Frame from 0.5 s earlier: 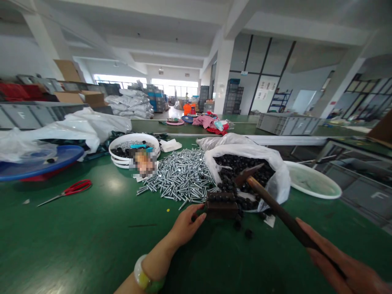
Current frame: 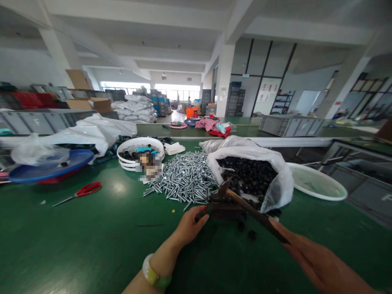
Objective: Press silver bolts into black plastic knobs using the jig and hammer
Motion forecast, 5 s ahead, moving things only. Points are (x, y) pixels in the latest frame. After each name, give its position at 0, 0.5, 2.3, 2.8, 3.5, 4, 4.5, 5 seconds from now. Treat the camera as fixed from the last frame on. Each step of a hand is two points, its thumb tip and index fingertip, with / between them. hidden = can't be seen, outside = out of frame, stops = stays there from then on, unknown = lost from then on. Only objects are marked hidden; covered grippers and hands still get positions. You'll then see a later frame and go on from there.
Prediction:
wooden-handled hammer: (251, 212) (254, 202) (218, 267) (212, 257) stops
bunch of bolts with black knobs: (217, 198) (217, 198) (217, 198) (221, 196) (210, 192) outside hidden hidden
bunch of bolts with black knobs: (232, 198) (232, 198) (232, 198) (232, 197) (236, 196) (184, 244) hidden hidden
left hand: (207, 216)/(208, 208) (206, 215)/(206, 205) (214, 203)/(214, 193) (227, 203)/(226, 195) (218, 194)/(218, 188) outside/(85, 280) (98, 277)/(99, 262) (192, 201)/(191, 201)
right hand: (293, 248)/(278, 221) (283, 241)/(271, 213) (257, 261)/(247, 259) (227, 202)/(224, 198) (233, 196)/(231, 194) (176, 241)/(178, 239) (208, 224)/(202, 226) (250, 229)/(245, 221)

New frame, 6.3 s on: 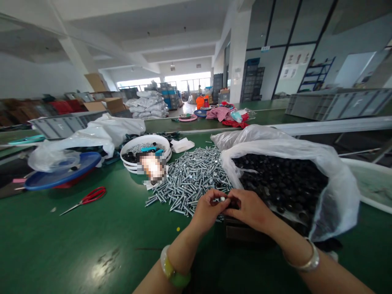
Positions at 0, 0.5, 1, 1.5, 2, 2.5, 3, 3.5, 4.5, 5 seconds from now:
black plastic knob: (230, 201) (229, 197) (225, 197) (225, 210) (216, 209) (232, 223) (241, 225) stops
silver bolt: (219, 199) (226, 196) (228, 195) (232, 210) (217, 208) (232, 224) (242, 224) stops
silver bolt: hidden hidden hidden hidden hidden hidden hidden hidden (273, 170) (264, 174)
left hand: (229, 199)/(225, 196) (232, 201)/(234, 191) (225, 196)/(227, 191) (238, 217)/(238, 201) (226, 221)/(227, 204) (240, 233)/(238, 221) (239, 230)/(240, 222) (218, 212)/(218, 212) (266, 187)/(262, 177) (257, 191)/(260, 191)
right hand: (223, 210)/(229, 206) (224, 208)/(223, 199) (235, 193)/(235, 197) (239, 211)/(237, 215) (248, 191)/(246, 187) (260, 198)/(259, 200) (234, 201)/(229, 200) (227, 208)/(225, 204) (281, 170)/(274, 167) (273, 174)/(268, 167)

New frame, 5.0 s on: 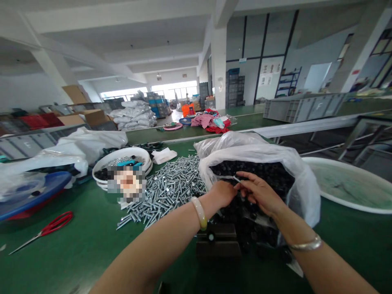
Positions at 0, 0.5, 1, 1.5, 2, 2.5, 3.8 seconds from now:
black plastic knob: hidden (204, 194) (191, 208) (187, 213) (196, 234) (195, 234) (197, 237)
silver bolt: (237, 180) (232, 183) (197, 206) (184, 215) (192, 231) (195, 234) (197, 237)
left hand: (232, 198)/(235, 198) (205, 189)/(207, 191) (198, 212)/(198, 204) (200, 219)/(198, 203) (199, 244)/(200, 230) (202, 243)/(201, 233) (191, 216)/(187, 209)
right hand: (240, 181)/(238, 173) (231, 185)/(226, 174) (198, 207)/(192, 210) (199, 217)/(191, 214) (212, 202)/(206, 198) (215, 199)/(210, 196) (204, 208)/(203, 208)

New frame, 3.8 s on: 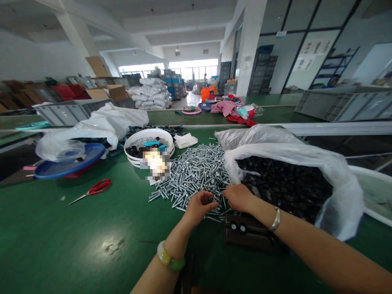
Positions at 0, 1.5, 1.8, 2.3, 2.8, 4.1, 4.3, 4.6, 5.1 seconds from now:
black plastic knob: (210, 199) (213, 204) (213, 198) (220, 198) (223, 209) (232, 225) stops
silver bolt: hidden (218, 204) (218, 195) (222, 197) (216, 209) (232, 225) stops
left hand: (219, 205)/(214, 198) (219, 208)/(219, 204) (216, 202)/(215, 195) (219, 198)/(222, 197) (233, 218)/(229, 209) (251, 219)/(246, 207) (231, 210)/(230, 205) (221, 216)/(222, 209) (210, 255)/(213, 234)
right hand: (230, 199)/(227, 199) (220, 204)/(218, 208) (222, 194)/(221, 199) (226, 198)/(225, 204) (228, 210)/(220, 203) (272, 229)/(263, 221) (270, 215)/(265, 209) (270, 199)/(266, 194) (263, 201)/(260, 194)

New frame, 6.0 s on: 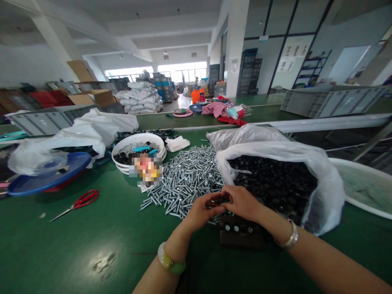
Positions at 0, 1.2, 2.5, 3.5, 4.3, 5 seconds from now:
black plastic knob: (224, 198) (209, 192) (215, 198) (266, 235) (256, 230) (253, 230)
silver bolt: (214, 203) (212, 187) (215, 197) (263, 243) (257, 230) (253, 230)
left hand: (224, 210)/(225, 195) (207, 194)/(207, 187) (221, 204)/(217, 196) (243, 215)/(244, 216) (220, 217)/(221, 218) (230, 235)/(227, 222)
right hand: (223, 203)/(222, 199) (213, 188)/(211, 186) (220, 201)/(214, 194) (284, 247)/(268, 239) (263, 233)/(255, 224) (260, 236)/(253, 225)

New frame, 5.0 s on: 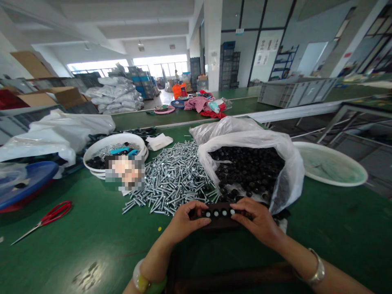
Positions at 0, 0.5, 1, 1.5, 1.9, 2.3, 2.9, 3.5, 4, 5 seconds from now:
small black plastic cap: hidden hidden hidden hidden (217, 171) (241, 197) (230, 204) (224, 186) hidden hidden
left hand: (209, 220)/(207, 209) (208, 222)/(208, 208) (192, 203)/(196, 194) (201, 196)/(201, 191) (203, 196)/(200, 192) (200, 185)/(198, 187) (192, 207)/(195, 202) (209, 220)/(215, 212) (193, 215)/(196, 202) (211, 211)/(214, 211)
right hand: (235, 215)/(230, 207) (234, 206)/(230, 203) (211, 191)/(209, 192) (207, 189)/(203, 187) (215, 169)/(213, 172) (240, 193)/(237, 194) (230, 207)/(224, 200) (236, 199)/(226, 183) (228, 215)/(223, 189) (230, 225)/(222, 211)

